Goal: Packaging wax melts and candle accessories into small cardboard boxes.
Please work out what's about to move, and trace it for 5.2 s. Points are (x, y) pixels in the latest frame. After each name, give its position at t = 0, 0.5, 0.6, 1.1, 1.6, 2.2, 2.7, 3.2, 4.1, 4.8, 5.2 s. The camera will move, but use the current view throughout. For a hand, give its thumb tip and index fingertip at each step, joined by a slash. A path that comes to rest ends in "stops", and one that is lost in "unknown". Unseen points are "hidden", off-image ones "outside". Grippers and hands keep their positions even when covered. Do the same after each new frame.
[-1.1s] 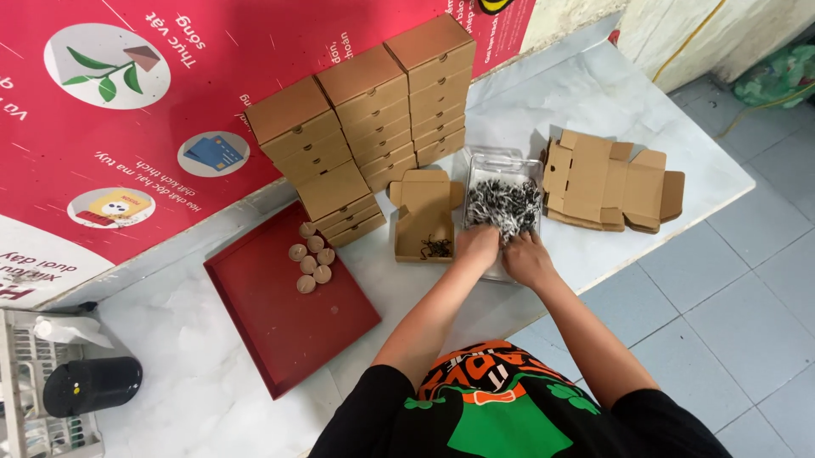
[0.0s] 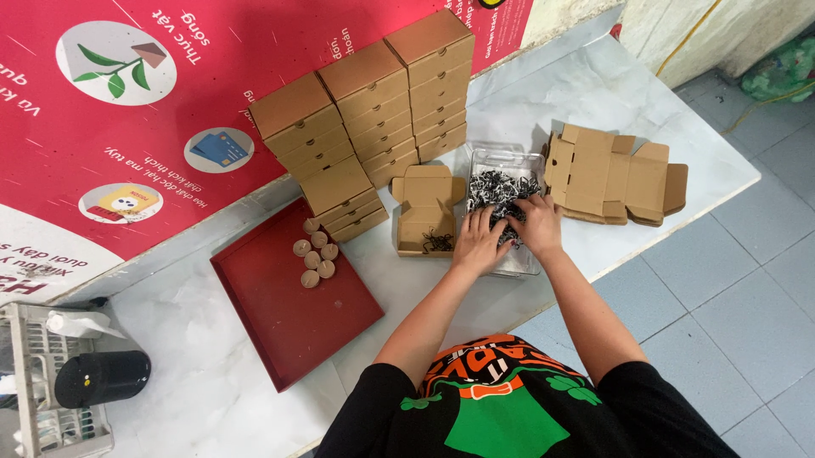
small tangle of black hooks: hidden hidden hidden (527, 200) (534, 187) (556, 153) (514, 149) (486, 163) (501, 165) (486, 179) (434, 211)
left hand: (512, 243)/(505, 223) (513, 245)/(510, 215) (513, 245)/(507, 220) (514, 243)/(500, 226) (519, 214)/(510, 197) (503, 227)/(500, 228) (485, 237)/(493, 221) (462, 230)/(463, 211) (458, 234)/(462, 220) (509, 260)/(509, 253) (495, 278)/(496, 249)
right hand: (510, 218)/(515, 204) (517, 216)/(518, 207) (513, 215)/(516, 200) (531, 198)/(529, 194) (547, 185)/(545, 180) (562, 156)/(559, 152) (521, 160)/(520, 153) (493, 165)/(491, 160) (507, 170)/(505, 163) (489, 175)/(486, 167) (441, 200)/(436, 194)

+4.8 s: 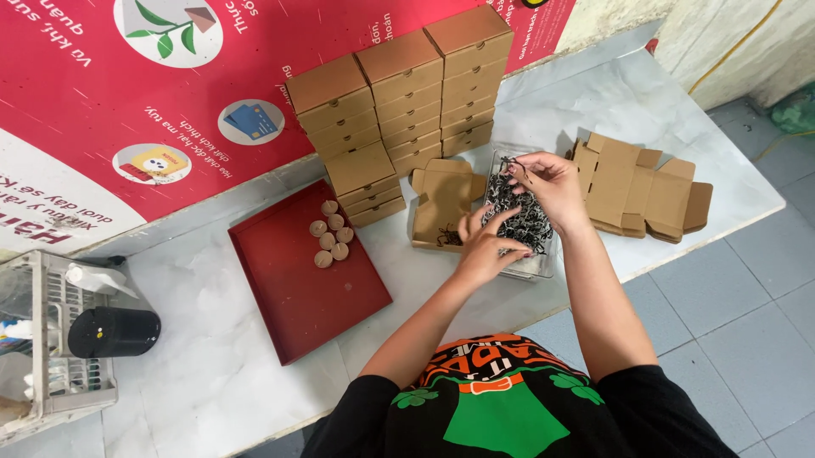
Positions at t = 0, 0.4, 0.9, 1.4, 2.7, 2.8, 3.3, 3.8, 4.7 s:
small tangle of black hooks: (512, 173) (455, 202) (445, 208) stops
small tangle of black and white hooks: hidden hidden hidden hidden (556, 166) (555, 168) (575, 144) (479, 185) hidden
left hand: (526, 257)/(526, 250) (510, 274)/(513, 245) (455, 242)/(459, 230) (518, 227)/(520, 213) (555, 194)/(532, 151) (548, 196)/(541, 173) (516, 232)/(517, 224) (474, 198)/(463, 167) (505, 236)/(509, 226)
right hand: (515, 169)/(514, 162) (463, 193)/(458, 186) (523, 184)/(519, 176) (529, 205)/(523, 198) (563, 168)/(560, 159) (564, 169)/(559, 160) (589, 135)/(585, 129) (496, 181)/(489, 177) (542, 172)/(536, 165)

